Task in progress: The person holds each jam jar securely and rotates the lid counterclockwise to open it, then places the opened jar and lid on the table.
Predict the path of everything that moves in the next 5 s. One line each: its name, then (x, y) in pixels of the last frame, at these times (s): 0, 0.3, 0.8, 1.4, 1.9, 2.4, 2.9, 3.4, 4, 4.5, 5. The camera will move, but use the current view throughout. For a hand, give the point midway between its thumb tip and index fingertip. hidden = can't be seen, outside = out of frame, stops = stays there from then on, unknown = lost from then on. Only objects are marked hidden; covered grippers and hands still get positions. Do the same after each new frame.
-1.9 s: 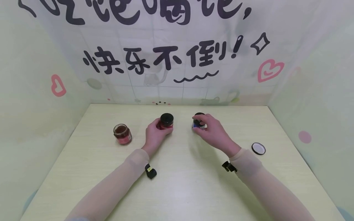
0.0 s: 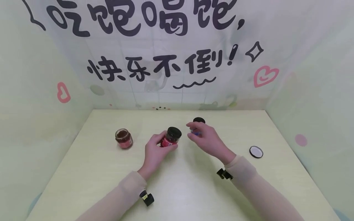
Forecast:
red-labeled jam jar: (171, 139) (170, 142) (171, 145) (174, 149) (175, 152) (177, 154) (179, 158) (180, 160) stops
black jar lid with white lining: (174, 133) (174, 135) (178, 138) (182, 142) (184, 146) (187, 147) (188, 150) (189, 152) stops
left hand: (168, 137) (169, 141) (171, 144) (173, 148) (175, 152) (177, 153) (179, 160) stops
right hand: (182, 130) (181, 132) (179, 134) (175, 138) (174, 141) (176, 143) (177, 147) (178, 147) (180, 149) stops

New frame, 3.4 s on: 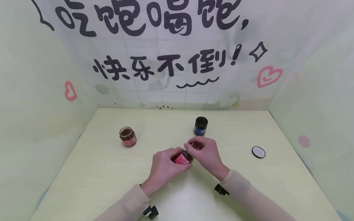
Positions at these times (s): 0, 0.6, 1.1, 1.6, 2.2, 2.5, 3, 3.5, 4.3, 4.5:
right hand: (181, 146) (183, 147) (183, 148) (184, 148) (185, 149) (184, 149) (181, 146) (181, 151) stops

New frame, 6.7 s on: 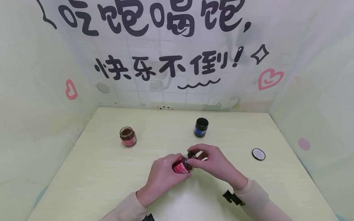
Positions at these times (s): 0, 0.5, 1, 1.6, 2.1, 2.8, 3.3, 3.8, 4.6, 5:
red-labeled jam jar: (182, 166) (182, 166) (183, 166) (183, 168) (183, 168) (182, 168) (181, 166) (178, 164) (173, 163) (168, 162)
black jar lid with white lining: (192, 158) (193, 158) (193, 158) (194, 160) (194, 160) (195, 160) (198, 159) (201, 160) (210, 160) (216, 160)
left hand: (183, 168) (183, 168) (183, 168) (183, 170) (184, 171) (183, 171) (180, 169) (178, 166) (171, 164) (166, 162)
right hand: (182, 157) (183, 158) (183, 157) (183, 159) (182, 160) (183, 161) (186, 159) (189, 159) (200, 159) (206, 158)

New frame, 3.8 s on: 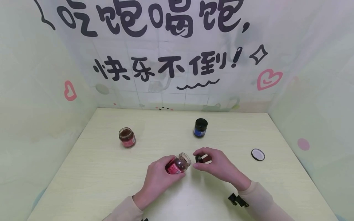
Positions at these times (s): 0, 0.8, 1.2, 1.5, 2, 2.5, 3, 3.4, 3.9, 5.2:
red-labeled jam jar: (178, 165) (172, 163) (167, 163) (162, 161) (154, 158) (145, 157) (141, 157) (139, 157) (135, 156) (133, 154)
black jar lid with white lining: (200, 161) (209, 161) (216, 160) (219, 160) (224, 159) (228, 158) (232, 157) (235, 157) (238, 156) (241, 157)
left hand: (177, 167) (170, 164) (165, 163) (161, 162) (152, 159) (145, 157) (140, 157) (138, 157) (136, 154) (132, 152)
right hand: (189, 160) (199, 159) (205, 159) (209, 158) (215, 158) (222, 157) (224, 154) (226, 154) (229, 155) (232, 157)

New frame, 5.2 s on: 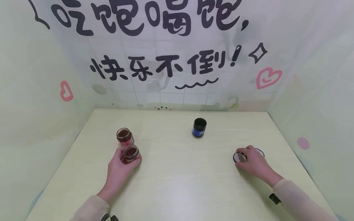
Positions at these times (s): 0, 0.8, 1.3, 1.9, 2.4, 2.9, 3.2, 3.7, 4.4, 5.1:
left hand: (130, 153) (130, 147) (130, 142) (140, 133) (156, 129) (165, 127) (171, 125) (180, 123) (189, 124) (195, 123)
right hand: (231, 158) (224, 148) (221, 142) unknown

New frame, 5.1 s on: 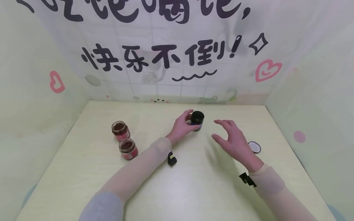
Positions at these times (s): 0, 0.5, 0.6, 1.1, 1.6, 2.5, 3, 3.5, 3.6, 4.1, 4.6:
blue-labeled jam jar with black lid: (196, 121) (196, 121) (196, 121) (195, 121) (194, 121) (191, 122) (190, 129) (187, 134) (187, 135) (189, 142) (189, 147)
left hand: (192, 117) (194, 120) (194, 120) (194, 122) (193, 122) (188, 121) (187, 128) (185, 134) (184, 136) (186, 144) (187, 149)
right hand: (208, 128) (210, 129) (210, 129) (209, 129) (209, 130) (208, 131) (205, 132) (204, 130) (203, 130) (200, 130) (193, 135)

